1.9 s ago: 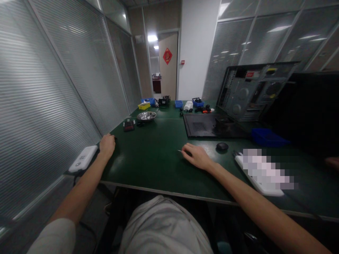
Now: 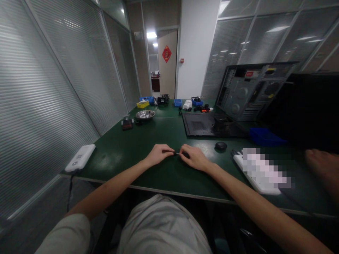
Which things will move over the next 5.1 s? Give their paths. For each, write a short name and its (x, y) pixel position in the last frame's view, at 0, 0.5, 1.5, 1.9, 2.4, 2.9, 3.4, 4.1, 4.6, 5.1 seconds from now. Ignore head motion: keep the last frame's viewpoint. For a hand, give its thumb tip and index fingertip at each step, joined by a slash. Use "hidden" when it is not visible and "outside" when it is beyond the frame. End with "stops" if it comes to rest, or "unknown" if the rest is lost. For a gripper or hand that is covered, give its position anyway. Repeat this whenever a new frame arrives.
small black plastic piece: (174, 153) (174, 155) (172, 153) (165, 147) (115, 138) (114, 138) (114, 138) (116, 140) (136, 141) (174, 154)
left hand: (174, 154)/(176, 153) (175, 156)/(177, 154) (174, 154)/(174, 154) (165, 151)/(166, 149) (115, 138)/(118, 137) (114, 138)/(116, 136) (114, 138)/(117, 138) (115, 138)/(114, 139) (136, 141)/(137, 141) (173, 156)/(175, 153)

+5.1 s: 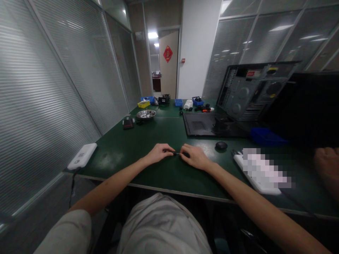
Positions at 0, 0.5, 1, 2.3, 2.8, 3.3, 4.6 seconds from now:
small black plastic piece: (174, 153) (173, 154) (173, 153) (170, 152) (114, 138) stops
left hand: (173, 155)/(175, 152) (173, 155)/(175, 153) (174, 155)/(176, 153) (171, 156)/(172, 153) (116, 138)/(117, 136) (115, 137)/(117, 137) (109, 136)/(112, 134)

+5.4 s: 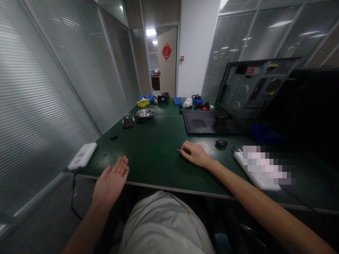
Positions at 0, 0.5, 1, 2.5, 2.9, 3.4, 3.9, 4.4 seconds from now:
small black plastic piece: (114, 138) (114, 138) (114, 138) (176, 151) stops
left hand: (112, 166)/(118, 156) (108, 162)/(111, 157) unknown

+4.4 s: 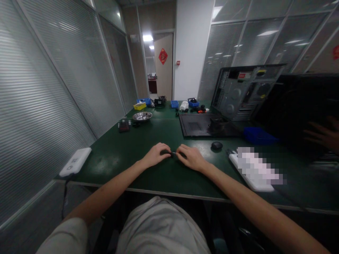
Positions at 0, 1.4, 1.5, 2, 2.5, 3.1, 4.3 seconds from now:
small black plastic piece: (170, 154) (115, 140) (113, 140) (114, 141) (113, 141) (114, 142) (170, 155)
left hand: (171, 157)/(172, 154) (117, 142)/(119, 139) (117, 141)/(118, 139) (116, 140)/(118, 140) (115, 140)/(118, 140) (114, 141)/(115, 142) (170, 156)/(172, 155)

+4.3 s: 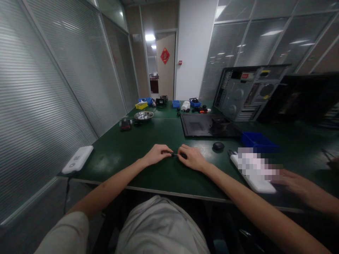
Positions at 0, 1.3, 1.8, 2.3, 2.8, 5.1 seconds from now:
small black plastic piece: (172, 155) (170, 152) (170, 153) (136, 140) (110, 139) hidden
left hand: (172, 155)/(174, 154) (170, 152)/(171, 150) (172, 156)/(172, 154) (137, 141)/(140, 140) (110, 139)/(112, 137) unknown

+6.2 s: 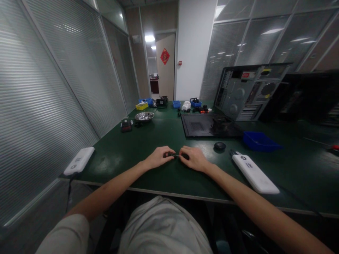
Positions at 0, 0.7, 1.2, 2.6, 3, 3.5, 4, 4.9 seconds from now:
small black plastic piece: (172, 155) (173, 155) (173, 155) (171, 154) (162, 149) (113, 141) stops
left hand: (174, 158)/(175, 155) (173, 157)/(175, 156) (173, 156)/(175, 155) (173, 155)/(174, 154) (162, 150)/(163, 148) (112, 141)/(114, 140) stops

